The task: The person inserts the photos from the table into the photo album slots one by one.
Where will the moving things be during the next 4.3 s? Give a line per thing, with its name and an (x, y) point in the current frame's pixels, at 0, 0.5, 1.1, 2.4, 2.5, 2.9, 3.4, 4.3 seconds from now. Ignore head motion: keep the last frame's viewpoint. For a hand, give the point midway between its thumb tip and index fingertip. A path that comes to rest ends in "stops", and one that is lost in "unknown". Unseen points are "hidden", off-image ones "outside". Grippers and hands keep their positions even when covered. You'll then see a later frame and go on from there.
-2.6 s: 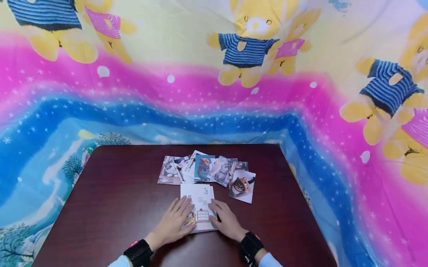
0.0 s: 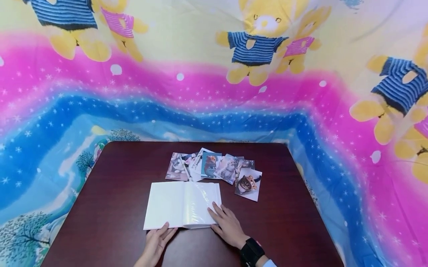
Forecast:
teal hamster photo: (211, 165) (211, 165) (211, 165) (211, 165) (211, 165) (211, 165) (211, 165) (203, 171)
left hand: (168, 222) (169, 225) (177, 224) (198, 217) (198, 217) unknown

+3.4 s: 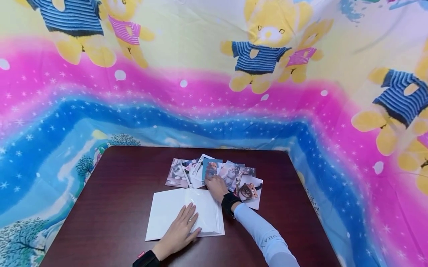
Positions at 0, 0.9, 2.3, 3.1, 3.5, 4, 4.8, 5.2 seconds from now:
teal hamster photo: (212, 171) (204, 178) (201, 186) (199, 202) (202, 185) (206, 171) (203, 168) (202, 169)
left hand: (199, 221) (194, 179) (188, 193) (188, 195) (187, 192) (198, 201) stops
right hand: (206, 182) (199, 185) (212, 180) (209, 190) (214, 175) (219, 163) (216, 163) (215, 165)

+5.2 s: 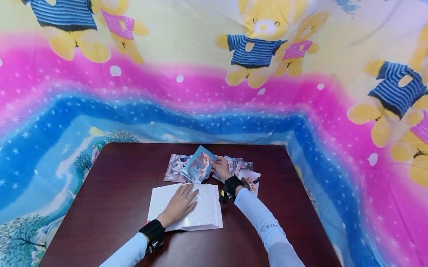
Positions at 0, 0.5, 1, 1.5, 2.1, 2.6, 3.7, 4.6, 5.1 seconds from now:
left hand: (197, 197) (197, 196) (197, 196) (197, 195) (197, 195) (197, 194) (197, 194) (196, 194) (195, 184)
right hand: (212, 160) (214, 160) (214, 159) (214, 161) (211, 158) (213, 158) (204, 169) stops

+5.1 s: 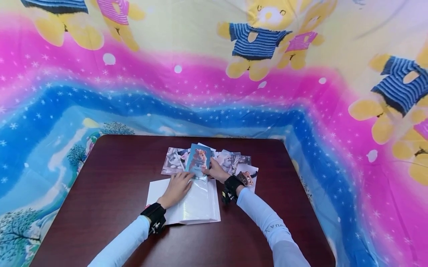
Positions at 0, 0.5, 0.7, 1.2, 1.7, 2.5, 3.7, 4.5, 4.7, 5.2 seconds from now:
teal hamster photo: (199, 162) (198, 160) (198, 160) (198, 162) (198, 162) (197, 164) (195, 177) (195, 181) (195, 183) (195, 185)
left hand: (193, 179) (191, 174) (190, 173) (190, 170) (189, 174) (183, 164) (185, 164) (199, 204) (200, 206) (201, 210)
right hand: (203, 163) (201, 160) (202, 159) (202, 160) (202, 159) (206, 151) (204, 160) (204, 164) stops

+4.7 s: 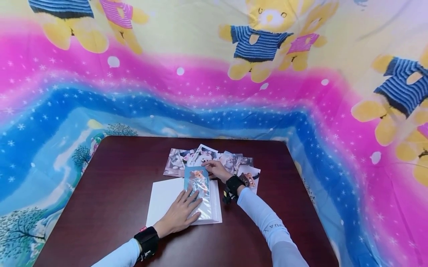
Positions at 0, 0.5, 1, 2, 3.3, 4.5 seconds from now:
teal hamster photo: (197, 184) (197, 186) (197, 189) (197, 197) hidden hidden
left hand: (201, 207) (202, 211) (203, 210) (202, 208) (158, 192) (194, 203)
right hand: (204, 167) (204, 168) (202, 174) (202, 175) (191, 195) (208, 173)

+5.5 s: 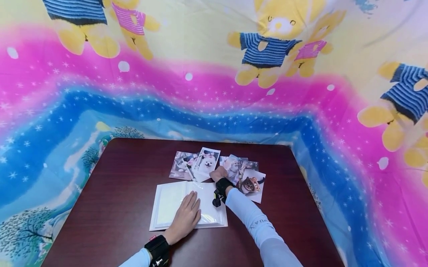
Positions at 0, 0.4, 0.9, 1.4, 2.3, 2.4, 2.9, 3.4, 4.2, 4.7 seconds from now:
white-bordered photo of a white dog: (207, 162) (205, 161) (206, 162) (206, 166) (201, 183) (201, 185) (201, 195) (201, 200) (214, 170) (205, 160)
left hand: (200, 206) (200, 206) (201, 206) (195, 192) (188, 187) (189, 189) (188, 189) (189, 190) (201, 192) (204, 195)
right hand: (213, 175) (211, 170) (214, 171) (216, 177) (210, 183) (210, 182) (210, 189) (209, 183) (227, 158) (221, 155)

